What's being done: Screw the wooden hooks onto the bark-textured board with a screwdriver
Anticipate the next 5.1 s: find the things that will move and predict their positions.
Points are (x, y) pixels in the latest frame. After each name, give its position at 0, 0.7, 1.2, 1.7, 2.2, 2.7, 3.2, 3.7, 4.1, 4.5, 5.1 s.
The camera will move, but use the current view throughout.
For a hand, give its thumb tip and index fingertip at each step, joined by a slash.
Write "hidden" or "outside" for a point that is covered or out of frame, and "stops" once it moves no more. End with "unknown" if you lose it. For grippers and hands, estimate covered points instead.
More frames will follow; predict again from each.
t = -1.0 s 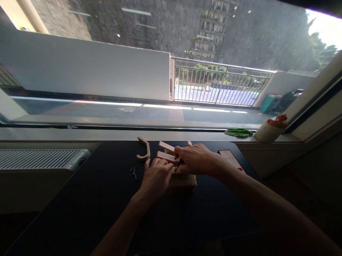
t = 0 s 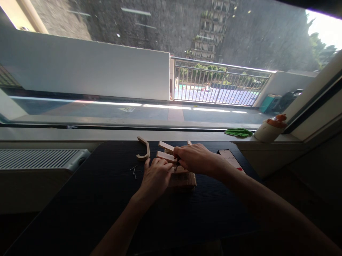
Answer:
left hand: (171, 170)/(175, 169) (167, 169)/(170, 158) (167, 172)/(163, 161) (167, 172)/(165, 164) stops
right hand: (179, 161)/(175, 156) (177, 163)/(178, 154) (182, 160)/(179, 159) (178, 157)/(181, 158) (176, 158)/(175, 156) (173, 156)/(180, 153) (176, 158)/(175, 158) (172, 156)/(180, 153) (176, 158)/(177, 157) (174, 153)/(181, 155) (172, 158)/(174, 156)

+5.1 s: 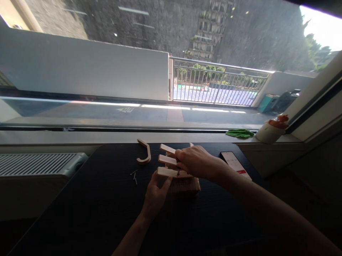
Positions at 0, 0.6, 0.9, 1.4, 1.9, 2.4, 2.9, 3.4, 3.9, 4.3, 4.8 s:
right hand: (176, 164)/(178, 161) (175, 167)/(179, 162) (174, 165)/(180, 164) (175, 164)/(180, 159) (171, 164)/(177, 162) (175, 166)/(180, 160) (174, 165)/(180, 163) (183, 167)/(183, 161) (173, 165)/(178, 161) stops

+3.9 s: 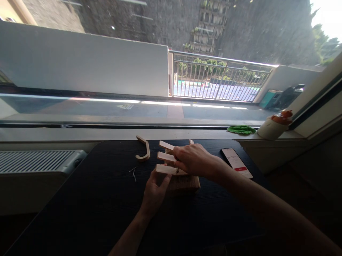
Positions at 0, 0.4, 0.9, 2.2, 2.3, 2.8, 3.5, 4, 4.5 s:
short black-handled screwdriver: (178, 161) (181, 159) (179, 161) (204, 167) (204, 167) (203, 167) (187, 152) (178, 160) (177, 161)
left hand: (170, 175)/(167, 165) (170, 175)/(167, 165) (170, 175)/(167, 165) (174, 177)/(173, 167) (174, 178)/(173, 168) (173, 177)/(174, 168) (172, 177)/(171, 167) stops
right hand: (171, 162)/(177, 158) (174, 161)/(181, 155) (173, 163)/(177, 162) (199, 171)/(196, 163) (199, 170)/(196, 165) (199, 171)/(195, 165) (186, 136)/(191, 151) (176, 148)/(176, 158) (177, 150)/(178, 160)

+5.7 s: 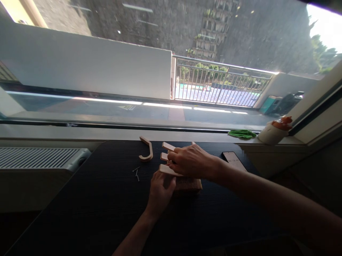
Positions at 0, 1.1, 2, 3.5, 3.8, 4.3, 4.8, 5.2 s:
right hand: (170, 165)/(172, 160) (175, 165)/(181, 164) (177, 163)/(180, 160) (182, 160)/(178, 160) (185, 160)/(176, 154) (188, 158)/(187, 155) (181, 156)/(181, 154) (188, 157)/(182, 154)

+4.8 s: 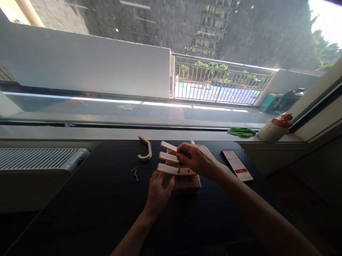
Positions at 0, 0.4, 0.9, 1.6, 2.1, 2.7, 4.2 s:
right hand: (178, 155)/(179, 153) (186, 156)/(179, 153) (177, 155)/(182, 153) (182, 160)/(178, 156) (174, 157)/(180, 155) (179, 161)/(177, 158) (177, 155)/(184, 156)

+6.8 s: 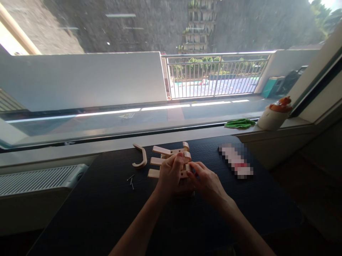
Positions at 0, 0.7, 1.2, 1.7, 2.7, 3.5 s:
short black-handled screwdriver: (173, 164) (170, 162) (170, 160) (169, 160) (169, 157) (167, 163)
left hand: (181, 155)/(179, 170) (172, 148)/(175, 163) (178, 149)/(176, 157) (175, 146)/(176, 157) (178, 151)/(175, 151) (166, 157)/(169, 149)

